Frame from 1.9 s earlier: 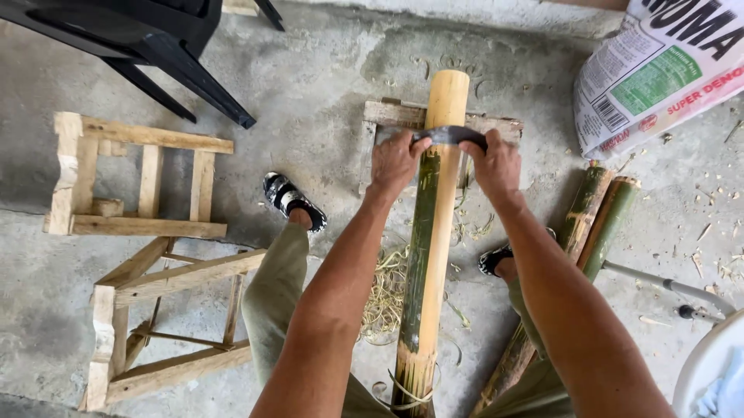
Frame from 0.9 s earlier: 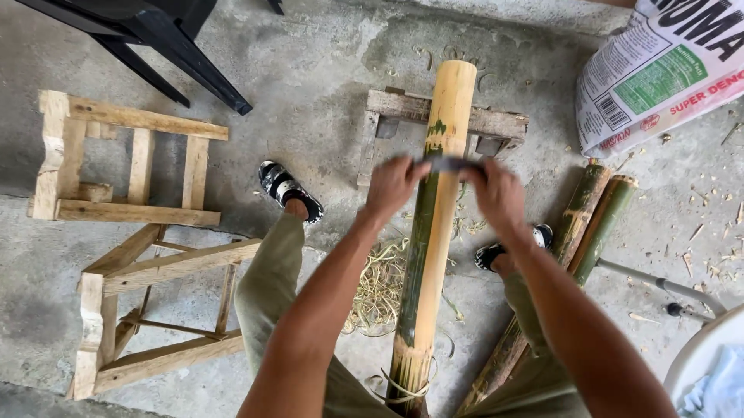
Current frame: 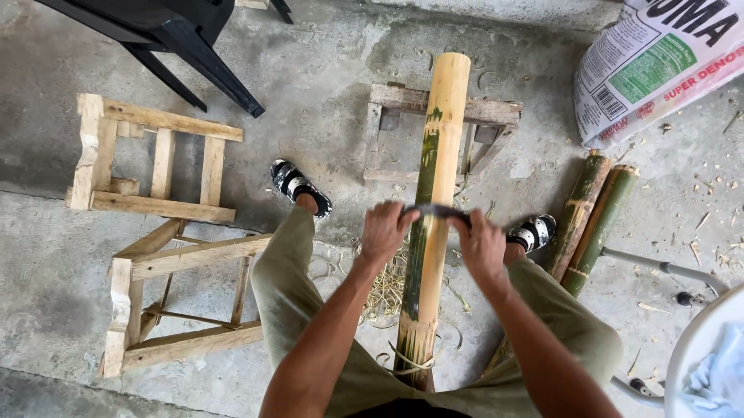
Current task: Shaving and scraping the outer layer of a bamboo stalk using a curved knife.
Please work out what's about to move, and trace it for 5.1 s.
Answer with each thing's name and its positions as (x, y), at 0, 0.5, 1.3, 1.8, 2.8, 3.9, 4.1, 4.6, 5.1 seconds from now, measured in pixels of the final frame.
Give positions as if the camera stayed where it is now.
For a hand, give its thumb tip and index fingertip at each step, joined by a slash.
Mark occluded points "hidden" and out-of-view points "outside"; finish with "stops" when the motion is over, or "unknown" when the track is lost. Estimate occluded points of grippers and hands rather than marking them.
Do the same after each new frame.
curved knife: (430, 210) (371, 238) (380, 205) (427, 204) (447, 107) (438, 138) (446, 62) (446, 106) (423, 261)
partly shaved pale bamboo stalk: (431, 223) (431, 223) (430, 242) (429, 199) stops
left hand: (416, 214)/(401, 220) (343, 274)/(344, 285) (361, 243)/(363, 264) (400, 211)/(385, 218) (437, 111)/(416, 113) (425, 139)/(405, 151) (434, 66)/(416, 78) (435, 108)/(417, 112) (411, 265)/(393, 267)
right hand: (454, 218)/(469, 226) (465, 281)/(463, 282) (410, 298)/(424, 270) (476, 199)/(484, 187) (463, 122)/(473, 127) (460, 148)/(465, 156) (464, 72)/(473, 82) (462, 115)/(471, 123) (447, 268)/(453, 278)

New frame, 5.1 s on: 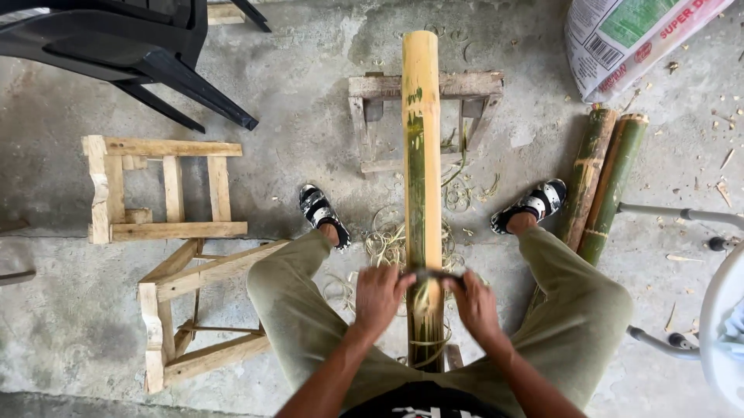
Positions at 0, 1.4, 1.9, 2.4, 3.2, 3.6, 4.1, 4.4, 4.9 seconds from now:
curved knife: (425, 274) (427, 116) (427, 252) (428, 179) (427, 111) (424, 195) (416, 286) (418, 181) (417, 64)
left hand: (413, 280)/(396, 283) (415, 120)/(401, 127) (414, 255)/(399, 261) (413, 183)/(398, 194) (416, 118)/(400, 126) (411, 198)/(395, 206) (401, 290)/(387, 291) (405, 184)/(391, 195) (407, 73)/(392, 84)
right hand: (451, 277)/(459, 287) (445, 118)/(458, 121) (448, 258)/(461, 267) (448, 179)/(452, 183) (442, 115)/(456, 115) (441, 200)/(457, 206) (436, 293)/(447, 298) (438, 181)/(445, 184) (432, 69)/(449, 69)

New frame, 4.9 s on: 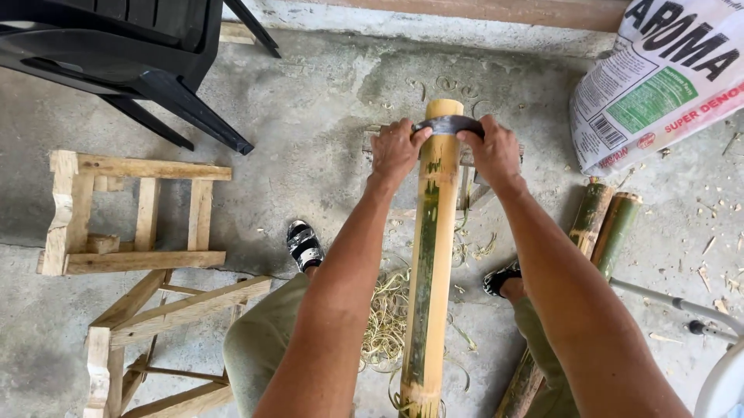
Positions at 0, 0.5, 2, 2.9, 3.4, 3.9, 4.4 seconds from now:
curved knife: (443, 124) (438, 209) (394, 232) (449, 143) (438, 247) (426, 333) (452, 110)
partly shaved pale bamboo stalk: (431, 267) (431, 267) (438, 270) (429, 251) stops
left hand: (432, 133)/(413, 139) (425, 214)/(407, 218) (367, 267)/(367, 275) (435, 148)/(416, 150) (423, 251)/(404, 254) (412, 336)/(393, 340) (440, 116)/(420, 123)
right hand: (459, 133)/(476, 134) (459, 213)/(471, 220) (430, 321)/(454, 299) (465, 157)/(480, 165) (454, 258)/(472, 263) (448, 349)/(461, 349) (467, 118)/(486, 120)

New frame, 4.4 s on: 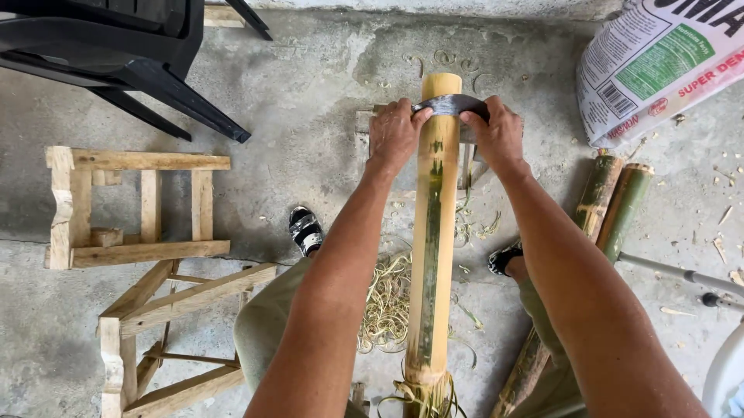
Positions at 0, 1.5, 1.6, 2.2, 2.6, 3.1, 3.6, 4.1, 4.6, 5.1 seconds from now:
curved knife: (444, 104) (426, 187) (431, 140) (434, 167) (420, 317) (429, 221) (433, 132) (426, 264) (383, 319) (347, 254)
partly shaved pale bamboo stalk: (434, 250) (434, 250) (434, 250) (434, 250) (434, 250) (434, 250) (434, 250) (434, 250) (434, 250) (424, 268)
left hand: (431, 112)/(411, 120) (410, 194)/(393, 205) (416, 142)/(399, 155) (420, 176)/(402, 182) (407, 324)/(391, 317) (412, 227)/(396, 236) (420, 136)/(400, 140) (412, 271)/(395, 269) (354, 345)/(352, 355) (328, 299)/(333, 318)
right hand: (460, 113)/(480, 115) (453, 191)/(459, 195) (455, 143)/(466, 147) (453, 180)/(470, 182) (446, 332)/(460, 328) (457, 226)/(467, 232) (454, 138)/(474, 138) (454, 271)/(466, 279) (488, 344)/(481, 341) (400, 348)/(427, 327)

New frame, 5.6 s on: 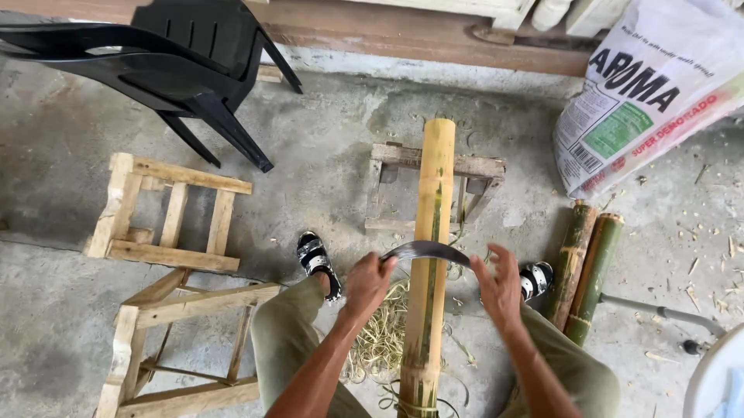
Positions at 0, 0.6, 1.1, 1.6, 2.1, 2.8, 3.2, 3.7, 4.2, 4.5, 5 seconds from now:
curved knife: (420, 248) (445, 127) (445, 152) (438, 228) (422, 341) (447, 121) (439, 190) (419, 351) (442, 154) (443, 127) (438, 208)
left hand: (394, 261)/(382, 275) (434, 132)/(417, 138) (433, 156)/(415, 155) (422, 233)/(405, 239) (408, 343)/(391, 344) (435, 125)/(420, 132) (426, 195)/(408, 199) (404, 349)/(386, 346) (430, 157)/(413, 167) (431, 133)/(416, 139) (425, 212)/(408, 217)
right hand: (472, 258)/(489, 247) (461, 137)/(475, 142) (460, 162)/(475, 163) (458, 239)/(470, 245) (446, 358)/(458, 365) (466, 124)/(477, 129) (455, 198)/(474, 203) (439, 367)/(453, 378) (465, 155)/(471, 162) (460, 132)/(473, 135) (457, 216)/(469, 220)

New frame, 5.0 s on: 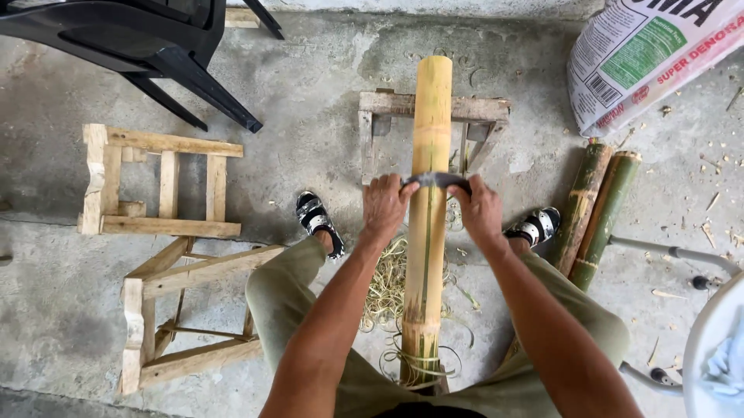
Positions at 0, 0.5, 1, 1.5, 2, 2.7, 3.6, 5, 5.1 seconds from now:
curved knife: (431, 179) (415, 322) (432, 109) (438, 111) (429, 221) (428, 148) (431, 185) (435, 138) (432, 156)
left hand: (417, 184)/(400, 190) (400, 318)/(384, 319) (418, 112)/(403, 124) (426, 117)/(410, 127) (415, 227)/(400, 227) (414, 152)/(399, 163) (416, 190)/(401, 195) (422, 144)/(405, 149) (418, 164)/(402, 168)
right hand: (451, 187)/(465, 191) (437, 337)/(452, 345) (457, 109)/(465, 115) (460, 114)/(473, 119) (449, 228)/(469, 238) (451, 149)/(460, 156) (451, 190)/(467, 195) (452, 146)/(469, 149) (447, 165)/(469, 165)

